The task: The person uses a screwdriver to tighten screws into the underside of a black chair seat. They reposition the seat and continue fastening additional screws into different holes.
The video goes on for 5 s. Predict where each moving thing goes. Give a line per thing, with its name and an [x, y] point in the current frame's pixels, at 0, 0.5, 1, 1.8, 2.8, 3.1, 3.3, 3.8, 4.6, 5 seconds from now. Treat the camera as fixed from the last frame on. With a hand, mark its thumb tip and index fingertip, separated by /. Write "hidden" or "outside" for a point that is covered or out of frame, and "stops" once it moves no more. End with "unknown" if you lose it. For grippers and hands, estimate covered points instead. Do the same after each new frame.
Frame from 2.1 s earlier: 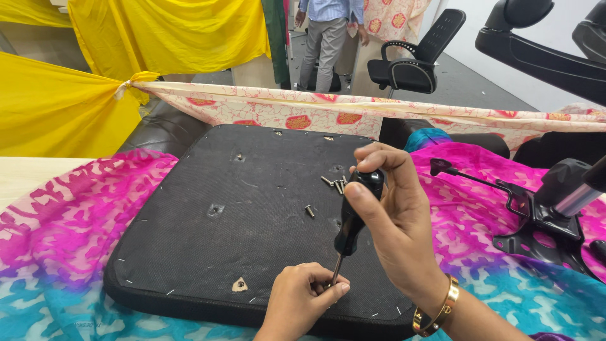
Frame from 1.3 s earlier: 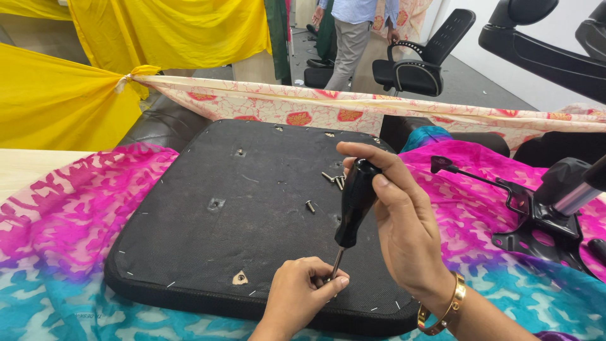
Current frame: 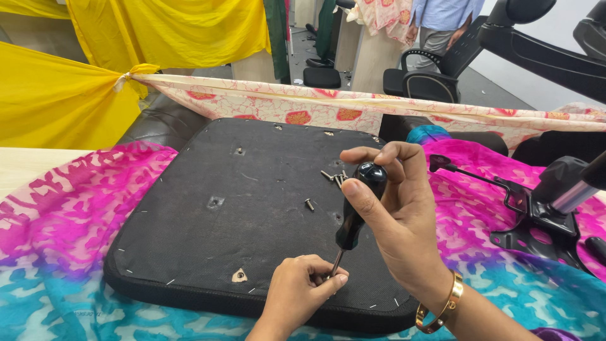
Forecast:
black-handled screwdriver: [352, 222] [345, 219] stops
right hand: [352, 185]/[371, 160] [359, 183]/[354, 162] [351, 186]/[346, 166] [367, 191]/[344, 168] [359, 188]/[350, 168] [339, 193]/[347, 170] [357, 190]/[350, 172] [350, 196]/[342, 170] [346, 193]/[342, 172] [365, 182]/[349, 167]

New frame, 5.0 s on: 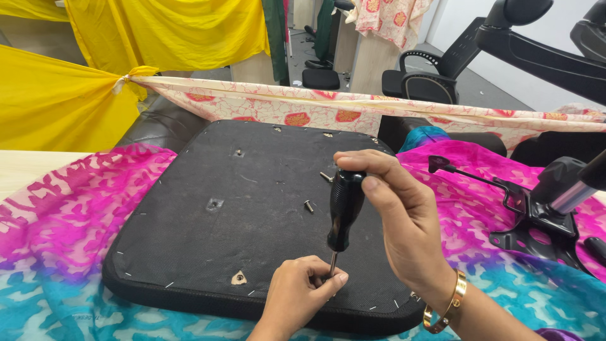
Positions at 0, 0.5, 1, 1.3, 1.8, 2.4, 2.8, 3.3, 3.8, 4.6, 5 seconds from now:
right hand: [365, 185]/[349, 170] [361, 195]/[345, 177] [365, 194]/[354, 171] [336, 204]/[343, 176] [339, 196]/[338, 169] [341, 196]/[355, 168] [351, 186]/[341, 166] [356, 193]/[339, 169] [367, 187]/[348, 167] [341, 193]/[351, 166] [344, 192]/[351, 164]

